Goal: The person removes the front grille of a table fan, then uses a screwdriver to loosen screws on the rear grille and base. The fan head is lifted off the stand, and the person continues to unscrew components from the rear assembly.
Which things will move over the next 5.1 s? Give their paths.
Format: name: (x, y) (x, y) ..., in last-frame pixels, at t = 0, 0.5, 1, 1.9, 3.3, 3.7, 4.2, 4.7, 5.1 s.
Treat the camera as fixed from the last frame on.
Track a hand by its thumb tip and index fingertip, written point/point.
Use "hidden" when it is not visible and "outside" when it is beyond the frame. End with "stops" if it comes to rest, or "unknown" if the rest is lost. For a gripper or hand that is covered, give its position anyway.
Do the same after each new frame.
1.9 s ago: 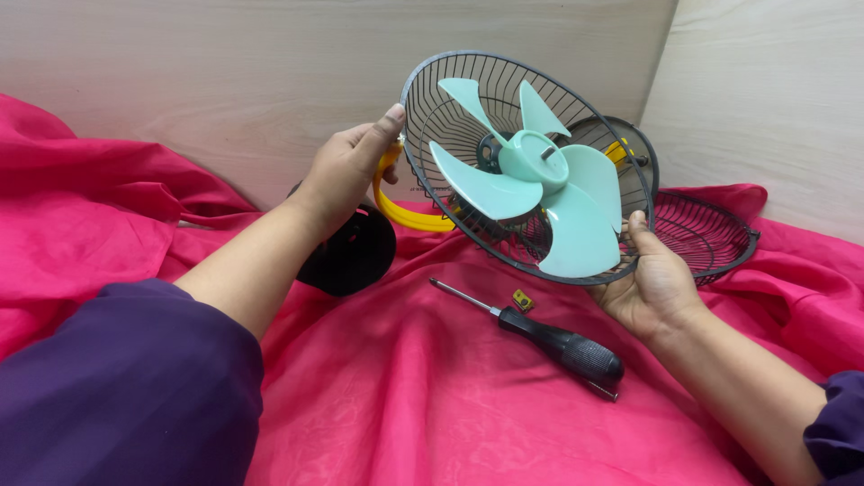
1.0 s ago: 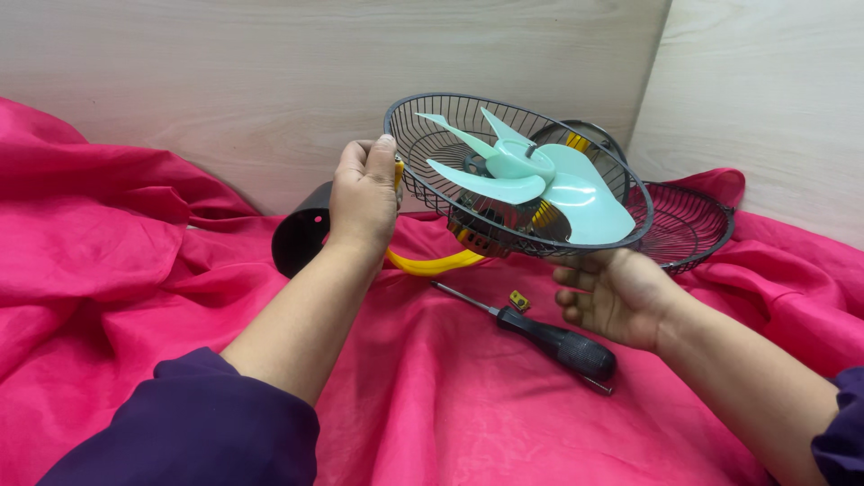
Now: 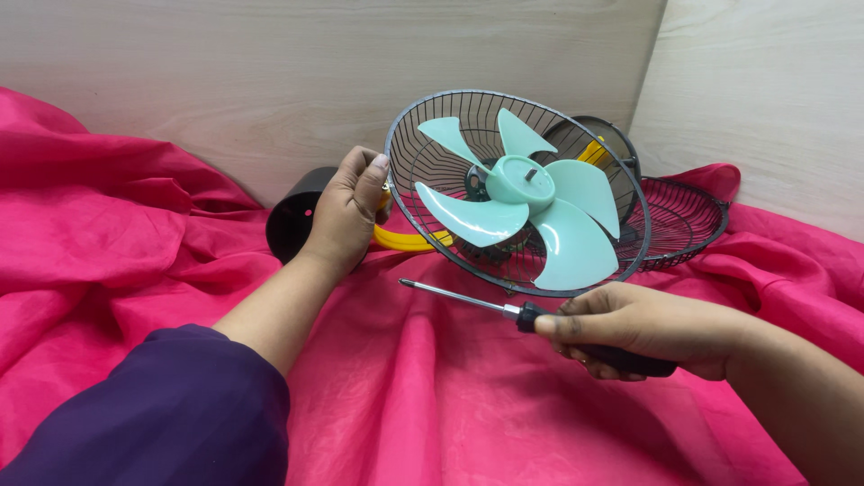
table fan with mint blades, black rear grille and yellow bracket: (517, 188) (515, 208) (513, 214) (510, 218) (522, 224) stops
black-handled screwdriver: (556, 327) (593, 267) (562, 330) (518, 329) (539, 316) (546, 294) (546, 280) (519, 306) (531, 342)
left hand: (384, 160)/(391, 176) (398, 205)/(405, 206) (404, 257)/(392, 221) (390, 274)/(394, 236) (409, 273)/(404, 237) (407, 275)/(401, 239) (407, 276)/(402, 241) (404, 278)/(398, 243) (405, 282)/(401, 251)
right hand: (537, 319)/(578, 359) (585, 240)/(571, 273) (527, 315)/(533, 326) (513, 291)/(501, 326) (533, 303)/(548, 305) (546, 276)/(558, 274) (553, 265)/(557, 265) (510, 269)/(506, 305) (496, 344)/(483, 314)

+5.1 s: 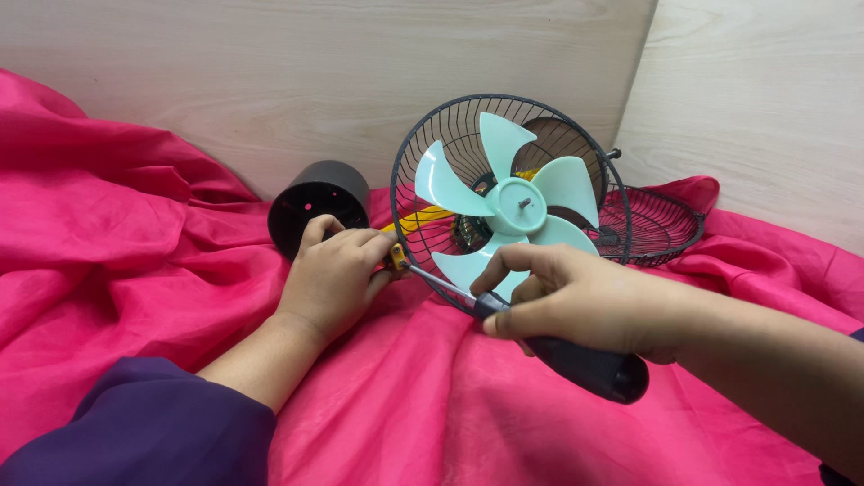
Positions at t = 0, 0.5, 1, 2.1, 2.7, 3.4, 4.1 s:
black-handled screwdriver: (522, 328) (529, 299) (508, 316) (522, 329) (518, 308) (520, 353) (514, 341)
left hand: (397, 269)/(393, 237) (404, 270)/(396, 232) (392, 275)/(395, 240) (397, 279)/(386, 247) (388, 264)/(382, 238) (396, 274)/(388, 246) (386, 253)/(392, 247)
right hand: (488, 330)/(475, 301) (520, 264)/(495, 288) (493, 288)/(468, 294) (520, 313)/(494, 319) (536, 294)/(495, 282) (505, 344)/(484, 312) (498, 340)/(478, 310)

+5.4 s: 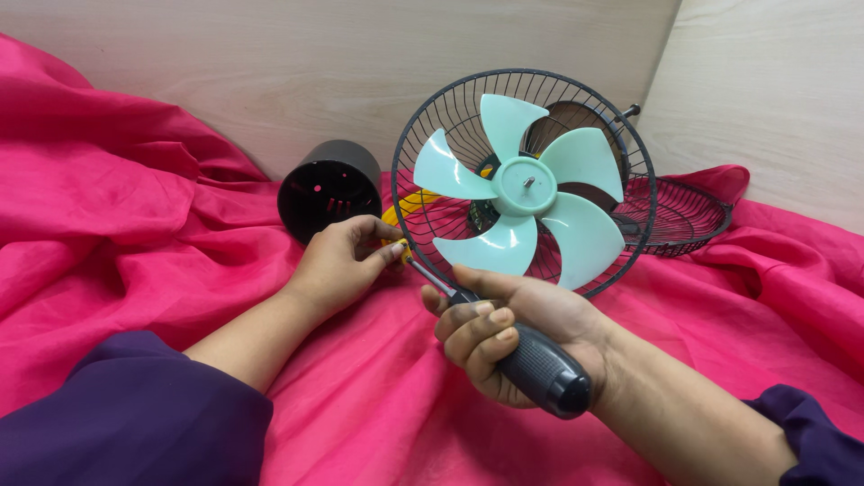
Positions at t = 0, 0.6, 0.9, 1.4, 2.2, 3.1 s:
black-handled screwdriver: (491, 331) (486, 313) (487, 338) (470, 314) (483, 282) (479, 322)
right hand: (450, 271)/(435, 286) (465, 253)/(444, 294) (457, 265)/(436, 292) (461, 267)/(418, 294) (481, 264)/(420, 280) (482, 271)/(441, 284)

